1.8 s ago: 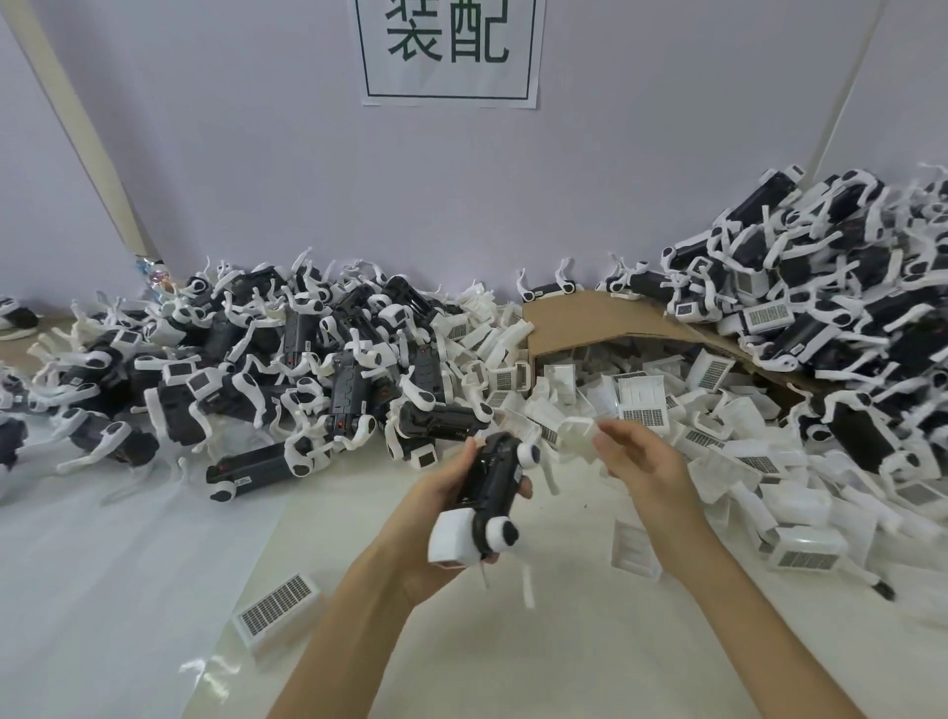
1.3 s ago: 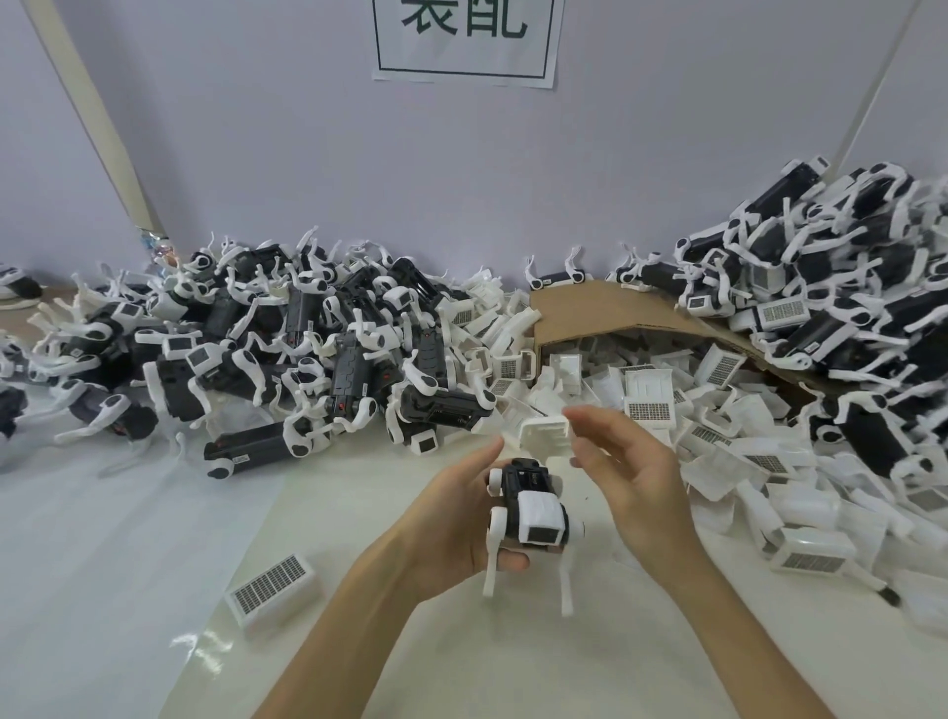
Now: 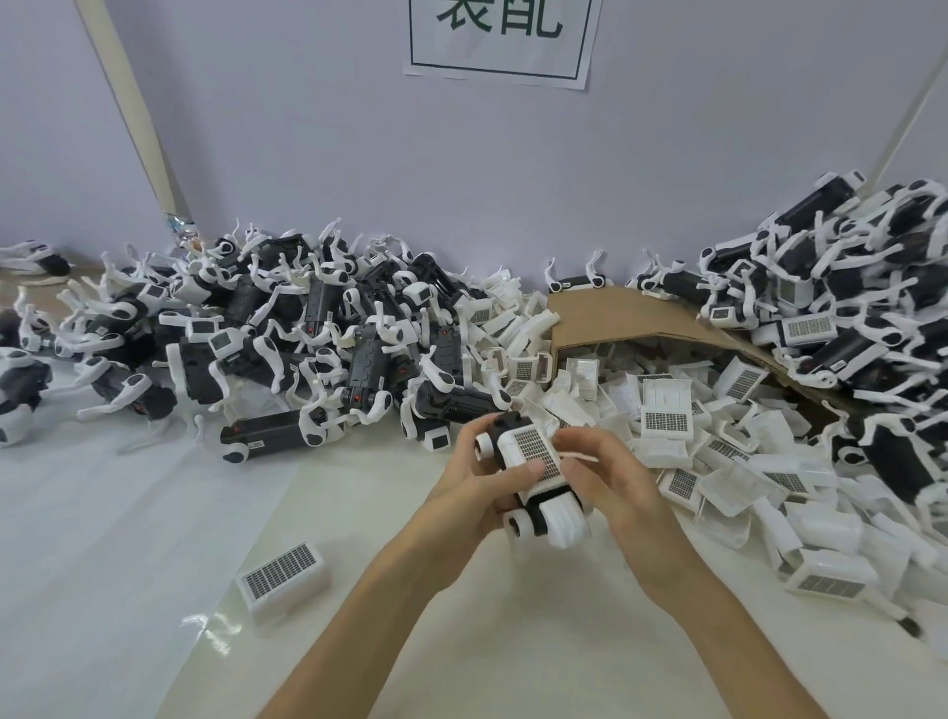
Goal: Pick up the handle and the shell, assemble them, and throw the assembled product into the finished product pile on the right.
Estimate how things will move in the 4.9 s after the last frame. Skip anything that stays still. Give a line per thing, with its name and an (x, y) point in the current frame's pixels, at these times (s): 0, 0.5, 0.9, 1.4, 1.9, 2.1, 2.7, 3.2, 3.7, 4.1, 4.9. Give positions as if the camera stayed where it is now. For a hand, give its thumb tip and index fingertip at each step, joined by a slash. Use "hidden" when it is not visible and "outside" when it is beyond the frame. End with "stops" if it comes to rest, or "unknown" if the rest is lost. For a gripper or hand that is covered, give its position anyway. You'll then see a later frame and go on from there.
black handle body with white legs: (533, 477) (527, 465) (541, 461) (542, 464) (550, 425) (549, 435) (596, 452) outside hidden hidden hidden
white shell with barcode pattern: (533, 458) (529, 464) (545, 472) (547, 475) (567, 428) (570, 436) (594, 439) hidden hidden hidden hidden
black handle body with white legs: (456, 402) (456, 402) (456, 402) (456, 402) (456, 402) (456, 402) (456, 402) (456, 402) (456, 402) (456, 402) (468, 436)
white shell with barcode pattern: hidden hidden hidden hidden hidden hidden hidden hidden hidden (601, 460) (565, 446)
left hand: (547, 471)/(519, 419) (537, 481)/(509, 396) (541, 460)/(525, 396) (542, 463)/(529, 408) (534, 468)/(507, 434) (540, 483)/(512, 441) (482, 449)/(484, 436) (458, 438)/(481, 439) (397, 397)/(389, 390) (438, 415)/(403, 368) (451, 468)/(454, 414)
right hand: (551, 465)/(548, 439) (540, 481)/(532, 445) (541, 489)/(547, 437) (539, 486)/(537, 487) (570, 452)/(621, 411) (576, 452)/(562, 435) (601, 427)/(574, 425) (810, 219)/(799, 214) (590, 486)/(587, 453) (591, 482)/(579, 442) (567, 452)/(568, 432)

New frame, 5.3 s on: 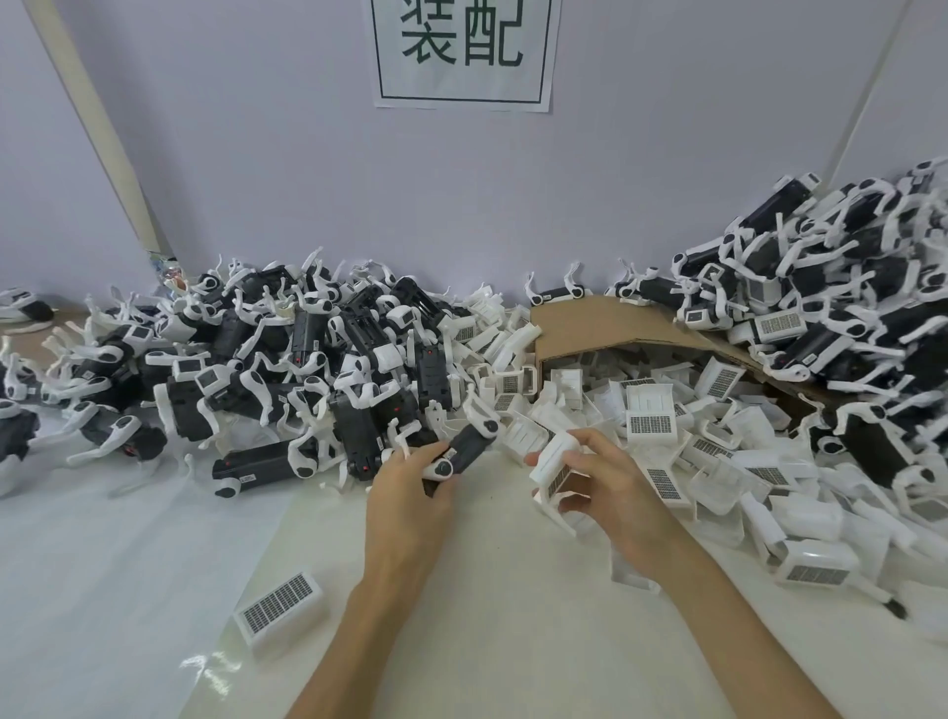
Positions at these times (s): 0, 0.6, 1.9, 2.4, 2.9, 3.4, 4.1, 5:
black handle body with white legs: (461, 451) (533, 429) (539, 440) (556, 444) (539, 452) (522, 444) (521, 465) (505, 447)
white shell with barcode pattern: (555, 463) (551, 453) (554, 442) (567, 446) (541, 457) (525, 450) (524, 482) (509, 447)
left hand: (450, 476)/(452, 436) (520, 468)/(510, 423) (540, 482)/(527, 438) (567, 491)/(543, 441) (543, 471)/(536, 441) (524, 461)/(529, 429) (518, 456)/(536, 464) (522, 465)/(517, 431)
right hand: (559, 453)/(551, 448) (556, 460)/(559, 416) (559, 442)/(527, 444) (568, 429)/(531, 435) (542, 448)/(520, 441) (528, 462)/(515, 426) (526, 459)/(520, 442) (531, 460)/(513, 455)

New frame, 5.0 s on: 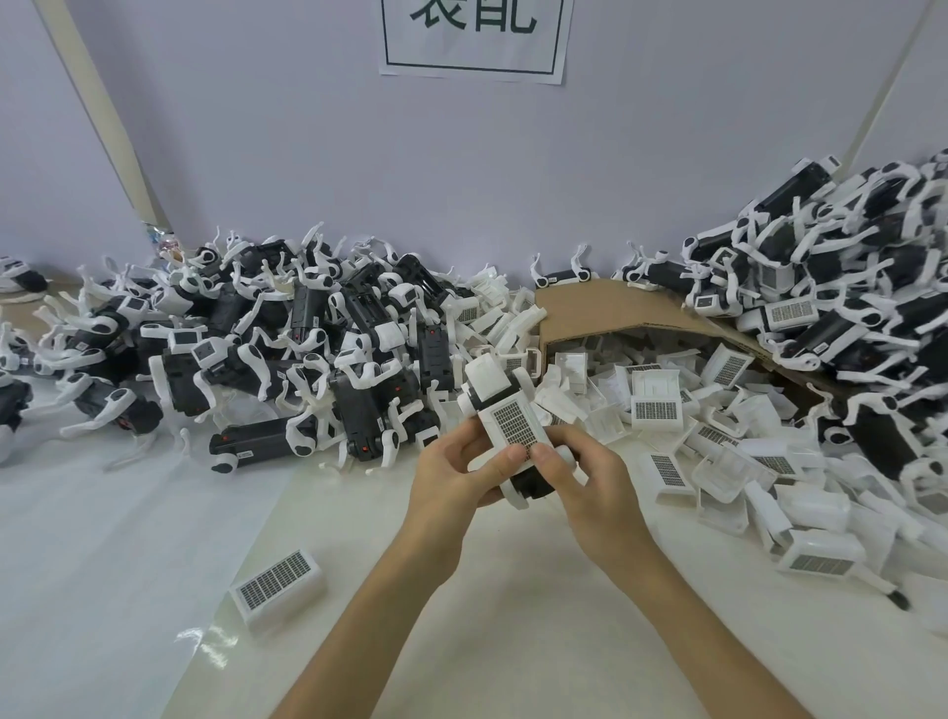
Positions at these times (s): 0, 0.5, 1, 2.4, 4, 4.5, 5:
black handle body with white legs: (510, 428) (512, 423) (521, 466) (485, 416) outside hidden hidden
white shell with barcode pattern: (514, 428) (520, 442) (513, 485) (485, 414) hidden hidden hidden
left hand: (527, 447)/(522, 413) (532, 449)/(530, 412) (524, 498)/(525, 444) (507, 439)/(510, 421) (434, 403)/(483, 442) (390, 404)/(332, 364) (357, 407)/(312, 388)
right hand: (537, 442)/(517, 437) (542, 443)/(568, 386) (511, 499)/(526, 443) (539, 445)/(527, 435) (835, 192)/(824, 194) (589, 465)/(585, 451) (544, 498)/(544, 473)

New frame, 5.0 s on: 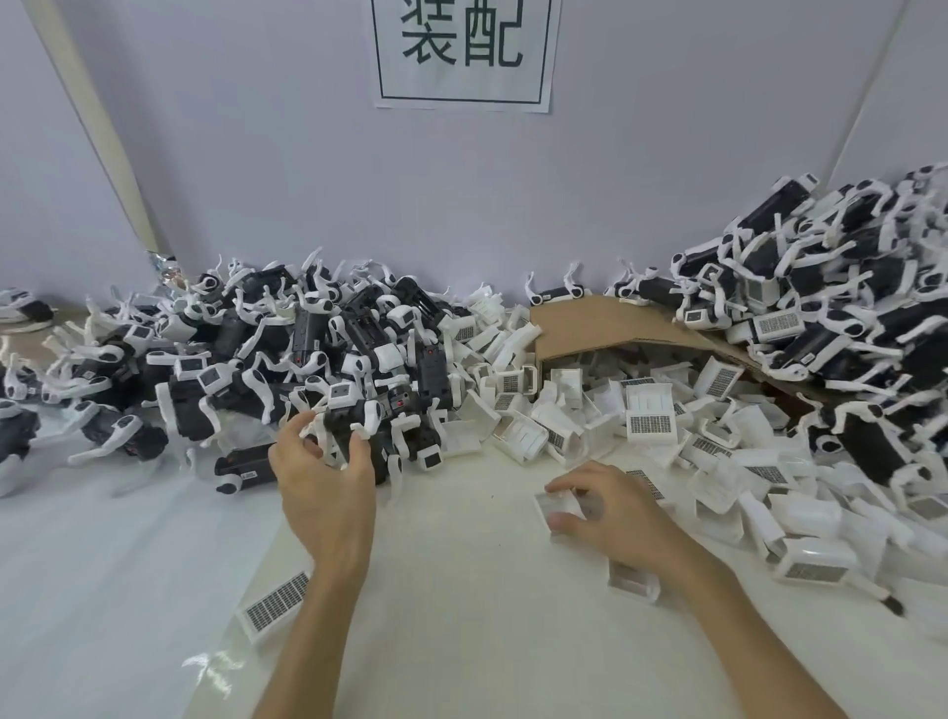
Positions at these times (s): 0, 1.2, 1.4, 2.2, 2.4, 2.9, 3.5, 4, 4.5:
black handle body with white legs: (353, 437) (391, 417) (413, 421) (412, 441) (431, 437) (489, 471) (497, 478) (500, 459) (510, 458)
white shell with barcode pattern: (558, 511) (533, 484) (463, 501) (499, 540) (517, 492) (526, 475) (507, 467) (508, 456) (512, 460)
left hand: (358, 429)/(314, 411) (368, 407)/(398, 400) (392, 415)/(416, 410) (401, 412)/(425, 411) (421, 412)/(438, 417) (487, 440)/(491, 452) (491, 443)/(498, 453) (482, 433)/(487, 435) (504, 442)/(523, 442)
right hand: (543, 513)/(543, 489) (562, 475)/(535, 464) (565, 466)/(541, 456) (478, 548)/(477, 518) (505, 509)/(501, 495) (525, 497)/(520, 458) (520, 477)/(515, 449) (527, 467)/(504, 454) (528, 467)/(510, 461)

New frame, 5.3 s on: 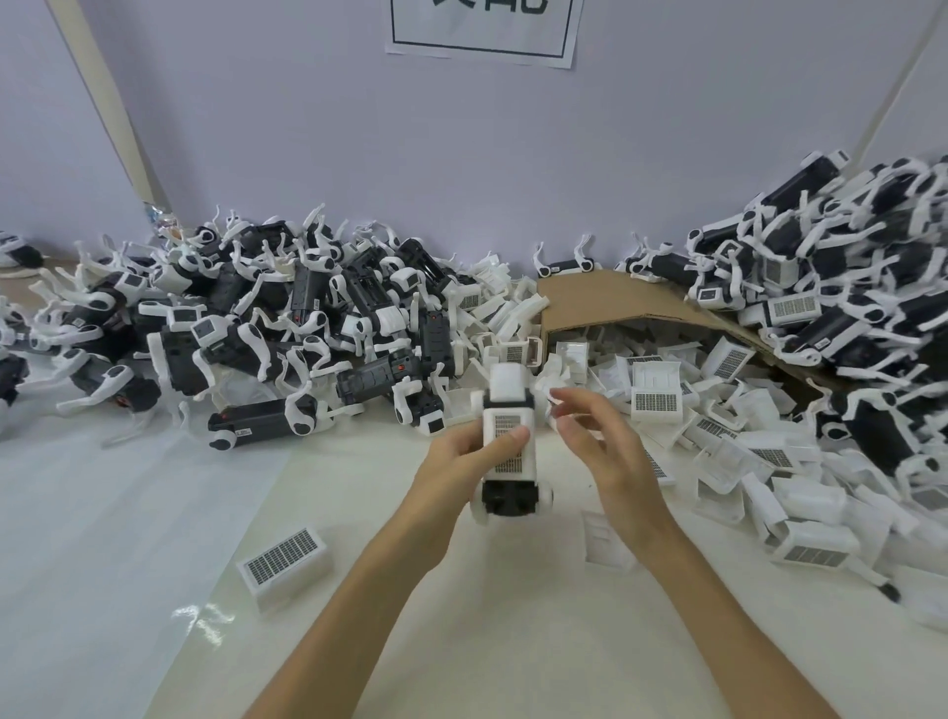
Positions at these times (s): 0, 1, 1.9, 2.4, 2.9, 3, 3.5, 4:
black handle body with white legs: (508, 442) outside hidden hidden hidden hidden hidden hidden
black handle body with white legs: (421, 408) (421, 408) (421, 408) (440, 421) (506, 454) (508, 453) (523, 462) (534, 444)
white shell with barcode pattern: (656, 468) (656, 468) (625, 466) (599, 449) (575, 439) (577, 443) (545, 437) (545, 423)
left hand: (533, 427)/(537, 432) (448, 402)/(476, 429) (434, 413)/(404, 383) (437, 404)/(427, 417) (434, 396)/(447, 414) (437, 396)/(442, 414) (451, 400)/(462, 420) (455, 398)/(472, 412)
right hand: (559, 418)/(543, 395) (736, 253)/(725, 255) (616, 481)/(600, 445) (589, 444)/(587, 426) (585, 440)/(566, 419) (580, 450)/(564, 421) (557, 481)/(542, 424) (576, 430)/(544, 412)

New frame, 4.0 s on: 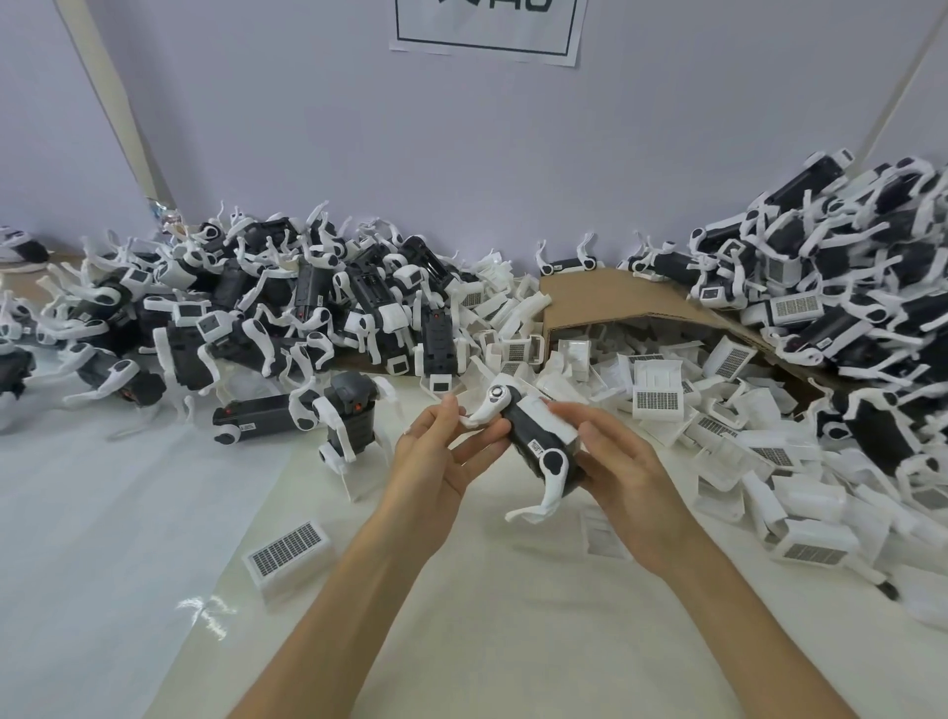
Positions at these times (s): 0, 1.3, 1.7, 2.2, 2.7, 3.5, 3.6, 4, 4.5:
black handle body with white legs: (536, 440) (544, 436) (526, 436) (579, 471) (619, 480) outside outside hidden hidden
white shell with barcode pattern: (547, 420) (544, 440) (525, 441) (568, 476) (608, 471) hidden hidden hidden hidden
black handle body with white legs: (350, 415) (350, 415) (350, 415) (350, 415) (350, 415) (350, 415) (350, 415) (350, 415) (462, 423)
left hand: (458, 394)/(474, 408) (552, 433)/(565, 428) (533, 425)/(541, 422) (595, 497)/(577, 466) (525, 446)/(541, 455) (398, 379)/(452, 396) (368, 379)/(437, 391) (412, 396)/(433, 415) (529, 438)/(537, 476)
right hand: (578, 426)/(546, 408) (541, 460)/(541, 430) (558, 440)/(552, 411) (595, 442)/(579, 431) (632, 432)/(602, 428) (568, 451)/(560, 434) (564, 454)/(554, 438) (565, 459)/(556, 452) (593, 474)/(573, 451)

